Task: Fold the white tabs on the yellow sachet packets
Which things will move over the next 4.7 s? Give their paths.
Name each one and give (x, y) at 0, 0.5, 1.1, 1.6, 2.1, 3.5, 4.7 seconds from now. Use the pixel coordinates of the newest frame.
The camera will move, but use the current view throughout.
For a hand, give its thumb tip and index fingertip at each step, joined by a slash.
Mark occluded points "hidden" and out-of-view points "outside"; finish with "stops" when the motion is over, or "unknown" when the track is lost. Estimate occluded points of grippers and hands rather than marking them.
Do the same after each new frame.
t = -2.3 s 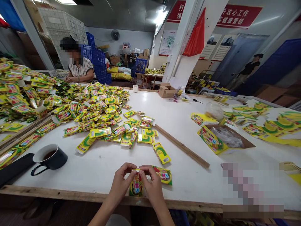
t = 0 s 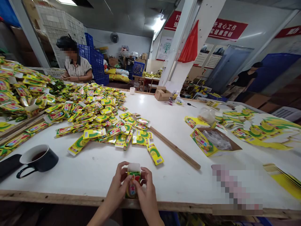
yellow sachet packet: (128, 140) (128, 140) (128, 140) (128, 140) (128, 140) (126, 153) (126, 184)
left hand: (133, 175)/(131, 166) (130, 172)/(129, 165) (132, 171)/(133, 171) (131, 172)/(132, 170) (131, 174)/(129, 166) (121, 154)/(118, 148) (127, 170)/(128, 171)
right hand: (136, 179)/(139, 168) (137, 169)/(135, 173) (135, 171)/(133, 172) (135, 171)/(133, 172) (132, 171)/(131, 171) (164, 190)/(164, 186) (131, 171)/(129, 171)

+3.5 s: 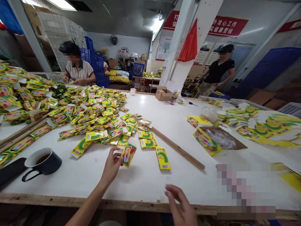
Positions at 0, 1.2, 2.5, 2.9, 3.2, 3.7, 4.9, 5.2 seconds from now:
yellow sachet packet: (128, 154) (129, 186) hidden hidden hidden hidden hidden hidden
yellow sachet packet: (96, 135) (96, 135) (96, 135) (97, 136) (130, 182) (133, 186) stops
left hand: (123, 155)/(121, 149) (130, 171)/(131, 172) (115, 154)/(116, 146) (102, 140)/(102, 136) (129, 175)/(126, 164) (134, 176)/(137, 178) (134, 172)/(135, 173) (132, 178)/(134, 170)
right hand: (168, 192)/(167, 187) (134, 172)/(131, 172) unknown

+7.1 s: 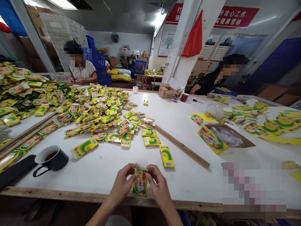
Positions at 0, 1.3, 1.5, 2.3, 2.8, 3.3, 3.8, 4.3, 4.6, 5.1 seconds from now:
yellow sachet packet: (85, 148) (85, 148) (85, 148) (85, 148) (85, 146) (108, 154) (137, 170) (134, 174) (134, 177) (134, 179)
left hand: (138, 173)/(139, 168) (140, 169)/(140, 168) (139, 168)/(140, 169) (139, 173)/(141, 172) (98, 147)/(93, 138) (112, 155)/(109, 152) (131, 162)/(134, 171) (135, 171)/(132, 161) (135, 174)/(135, 166) (136, 174)/(134, 168)
right hand: (147, 172)/(146, 169) (143, 168)/(142, 169) (143, 168)/(142, 169) (141, 174)/(140, 172) unknown

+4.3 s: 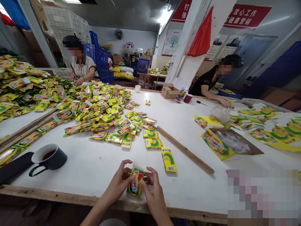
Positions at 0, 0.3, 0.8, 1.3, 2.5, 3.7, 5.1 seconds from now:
yellow sachet packet: (136, 181) (135, 185) (135, 186) (134, 187) (134, 188) hidden hidden
yellow sachet packet: (124, 130) (124, 130) (124, 130) (124, 130) (124, 130) (130, 147) (133, 188)
left hand: (135, 176)/(133, 164) (136, 179)/(136, 170) (136, 179)/(135, 171) (135, 177)/(135, 171) (134, 176)/(136, 173) (130, 153)/(126, 141) (133, 174)/(135, 173)
right hand: (143, 180)/(145, 169) (143, 178)/(142, 172) (141, 175)/(144, 165) (140, 176)/(139, 171) (139, 175)/(137, 175) (162, 186)/(162, 177) (138, 176)/(136, 172)

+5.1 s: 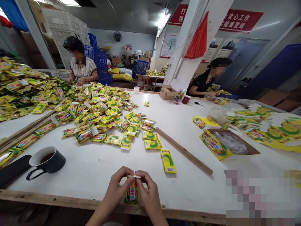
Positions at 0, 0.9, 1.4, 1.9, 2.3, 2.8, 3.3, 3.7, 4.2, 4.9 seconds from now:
yellow sachet packet: (113, 140) (113, 140) (113, 140) (126, 159) (144, 185) (140, 186) (139, 189) (137, 194) (137, 191) (138, 191)
left hand: (133, 176)/(135, 175) (133, 177)/(135, 176) (122, 155)/(123, 145) (127, 165)/(124, 151) (138, 202)/(138, 177) (138, 183)/(136, 169) (139, 181)/(139, 173) (136, 178)/(139, 175) (138, 174)/(138, 175) (137, 179)/(138, 177)

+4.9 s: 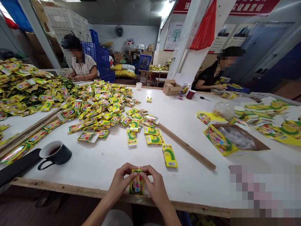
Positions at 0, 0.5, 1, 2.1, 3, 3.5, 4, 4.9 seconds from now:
yellow sachet packet: (132, 138) (132, 138) (137, 158) (137, 180) (137, 180) (156, 190) hidden hidden
yellow sachet packet: hidden hidden hidden (121, 141) (121, 141) (121, 141) (133, 150) (142, 181)
left hand: (137, 172)/(139, 170) (135, 156)/(137, 148) (134, 150)/(137, 153) (137, 171)/(138, 171) (138, 167)/(138, 167) (133, 162)/(134, 157) (132, 156)/(131, 147) (144, 174)/(145, 169)

